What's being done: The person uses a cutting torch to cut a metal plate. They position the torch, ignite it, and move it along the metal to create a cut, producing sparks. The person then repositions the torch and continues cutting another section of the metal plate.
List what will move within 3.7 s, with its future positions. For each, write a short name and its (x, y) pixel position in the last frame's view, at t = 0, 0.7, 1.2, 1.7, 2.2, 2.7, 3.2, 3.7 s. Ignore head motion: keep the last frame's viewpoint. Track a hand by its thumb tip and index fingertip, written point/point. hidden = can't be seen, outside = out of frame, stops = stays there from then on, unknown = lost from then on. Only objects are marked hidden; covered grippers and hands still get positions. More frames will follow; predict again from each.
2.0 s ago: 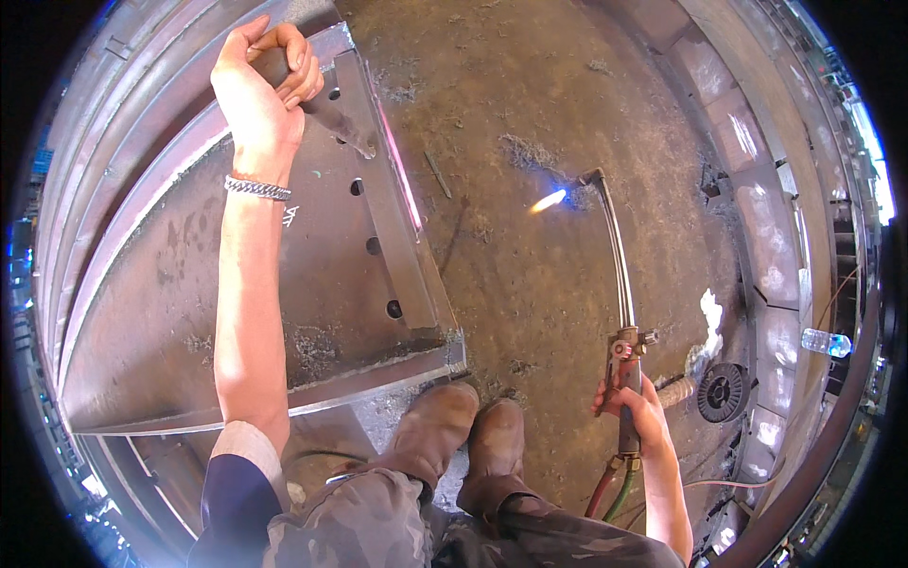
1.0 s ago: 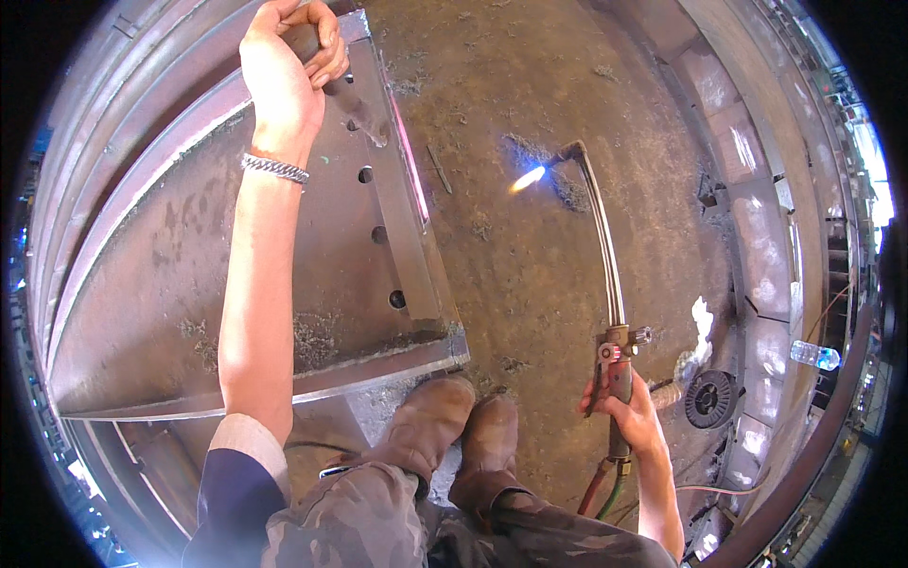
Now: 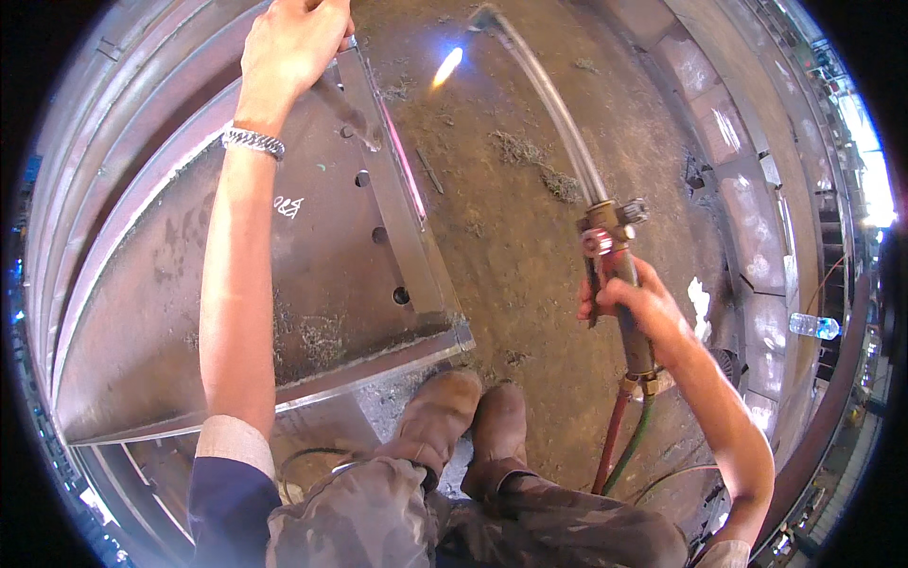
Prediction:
gas cutting torch: (597, 203) (568, 220) (533, 235) (562, 235) (560, 237) (549, 238) (567, 232) (554, 225)
left hand: outside/(329, 33) outside/(311, 33) (315, 2)/(338, 45) (306, 16)/(318, 44) (306, 17)/(320, 36) (305, 17)/(317, 40) (306, 17)/(318, 47) (305, 18)/(322, 53)
right hand: (604, 296)/(594, 272) (574, 296)/(569, 277) (547, 310)/(547, 287) (567, 304)/(563, 293) (567, 306)/(560, 291) (556, 310)/(556, 284) (575, 314)/(560, 286) (556, 300)/(552, 284)

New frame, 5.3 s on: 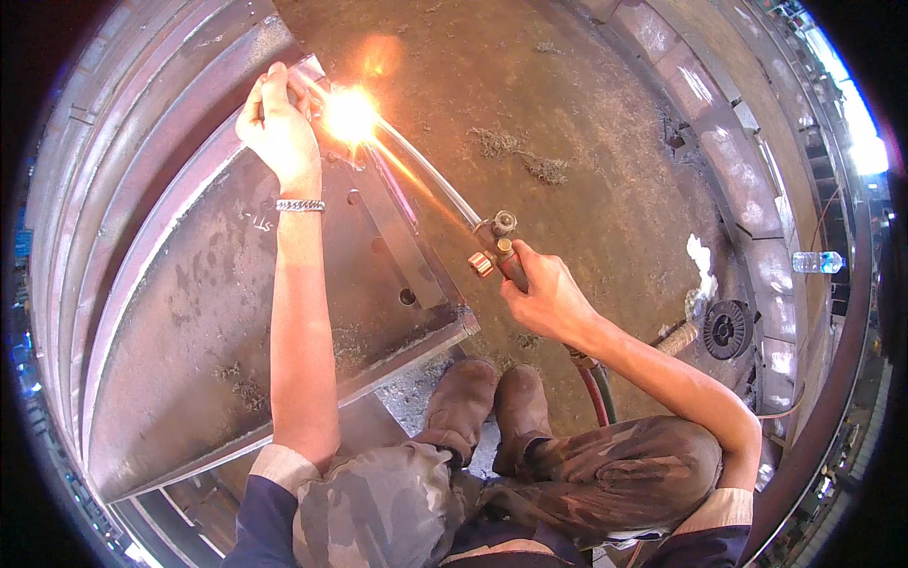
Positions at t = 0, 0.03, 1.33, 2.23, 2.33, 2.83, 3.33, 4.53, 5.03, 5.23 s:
gas cutting torch: (481, 227) (480, 228) (484, 224) (484, 225) (483, 225) (484, 226) (489, 231) (493, 235) stops
left hand: (277, 66)/(294, 80) (277, 67)/(294, 81) (277, 62)/(296, 76) (277, 64)/(292, 87) (278, 64)/(294, 93) (277, 63)/(298, 87) (281, 65)/(299, 91) stops
right hand: (508, 280)/(512, 255) (508, 282)/(512, 257) (511, 279)/(514, 250) (514, 277)/(516, 253) (511, 277)/(516, 249) (515, 280)/(527, 230) (520, 285)/(522, 224) (522, 289)/(531, 238) stops

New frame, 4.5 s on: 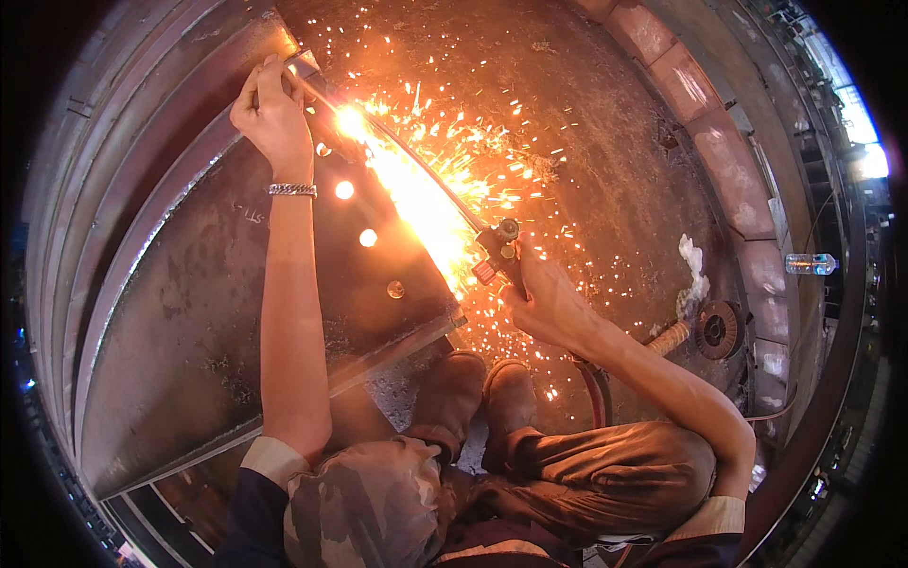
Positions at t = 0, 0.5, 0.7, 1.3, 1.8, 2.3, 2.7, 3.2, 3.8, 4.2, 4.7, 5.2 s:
gas cutting torch: (482, 233) (484, 235) (485, 237) (488, 241) (492, 244) (494, 247) (496, 248) (499, 253) (502, 256) (503, 257) (505, 261) (508, 265)
right hand: (511, 287)/(521, 237) (514, 291)/(524, 235) (512, 291)/(523, 233) (524, 297)/(505, 229) (521, 301)/(531, 251) (525, 300)/(524, 246) (525, 304)/(533, 254) (526, 308)/(538, 253) (529, 310)/(533, 250) (529, 312)/(537, 261) (534, 315)/(544, 261) (537, 319)/(545, 263)

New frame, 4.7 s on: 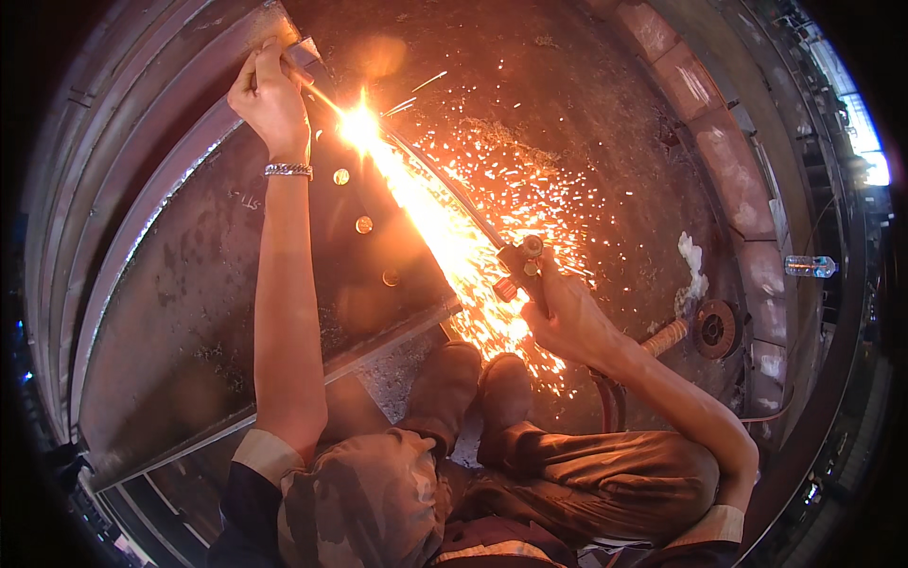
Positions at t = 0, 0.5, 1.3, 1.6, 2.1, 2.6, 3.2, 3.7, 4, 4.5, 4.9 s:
gas cutting torch: (504, 250) (508, 254) (512, 259) (513, 261) (515, 266) (516, 271) (519, 276) (522, 278) (522, 279) (525, 283) (525, 287)
right hand: (533, 305)/(543, 251) (535, 309)/(545, 252) (541, 315)/(530, 253) (541, 320)/(531, 261) (541, 324)/(549, 264) (545, 329)/(550, 276) (550, 332)/(545, 275) (547, 335)/(557, 281) (547, 338)/(560, 281) (550, 341)/(560, 283) (552, 345)/(562, 290)

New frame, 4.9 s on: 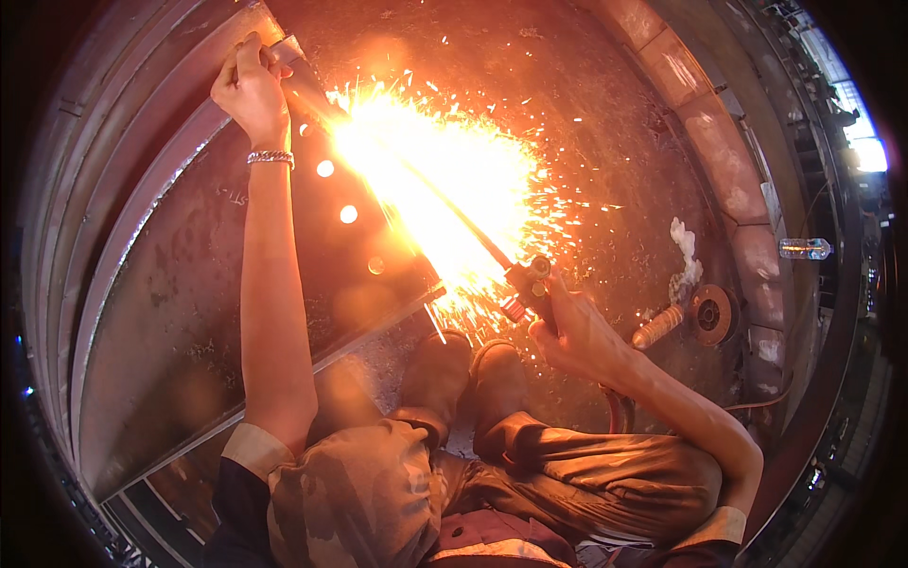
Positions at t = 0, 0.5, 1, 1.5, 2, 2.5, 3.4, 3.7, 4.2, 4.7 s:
gas cutting torch: (511, 268) (515, 274) (518, 277) (520, 281) (522, 285) (523, 288) (528, 294) (529, 296) (530, 300) (531, 303)
right hand: (540, 326)/(549, 271) (543, 328)/(543, 275) (544, 332)/(548, 273) (552, 337)/(553, 281) (555, 339)/(544, 286) (554, 342)/(545, 283) (560, 346)/(545, 290) (558, 349)/(548, 287) (560, 355)/(548, 294) (556, 357)/(553, 297)

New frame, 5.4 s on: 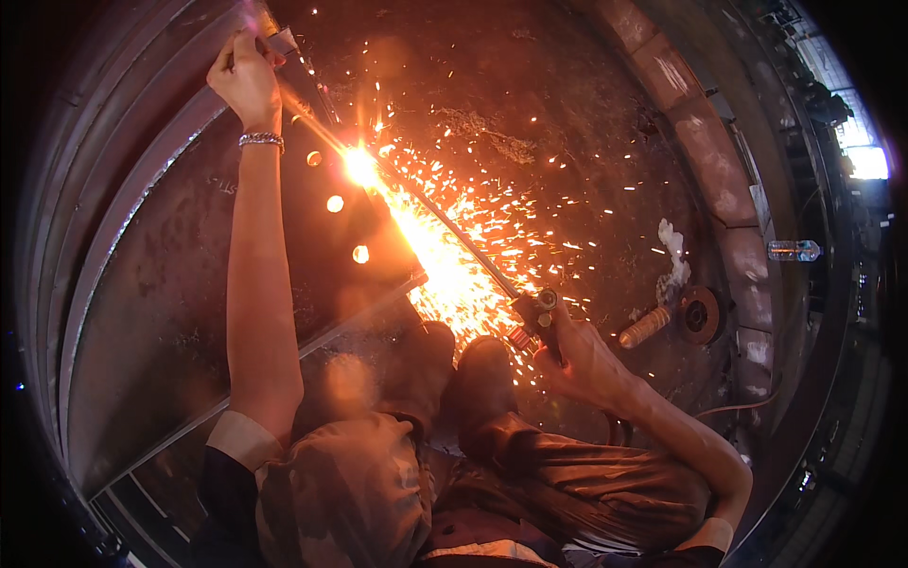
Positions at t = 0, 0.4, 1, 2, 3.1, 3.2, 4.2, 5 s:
gas cutting torch: (518, 300) (517, 300) (518, 304) (521, 321) (526, 321) (526, 321) (530, 326) (531, 332)
right hand: (543, 354)/(550, 295) (544, 355)/(547, 297) (548, 356)/(538, 295) (544, 375)/(551, 314) (552, 374)/(558, 316) (552, 375)/(557, 315) (552, 383)/(561, 321) (554, 386)/(565, 326)

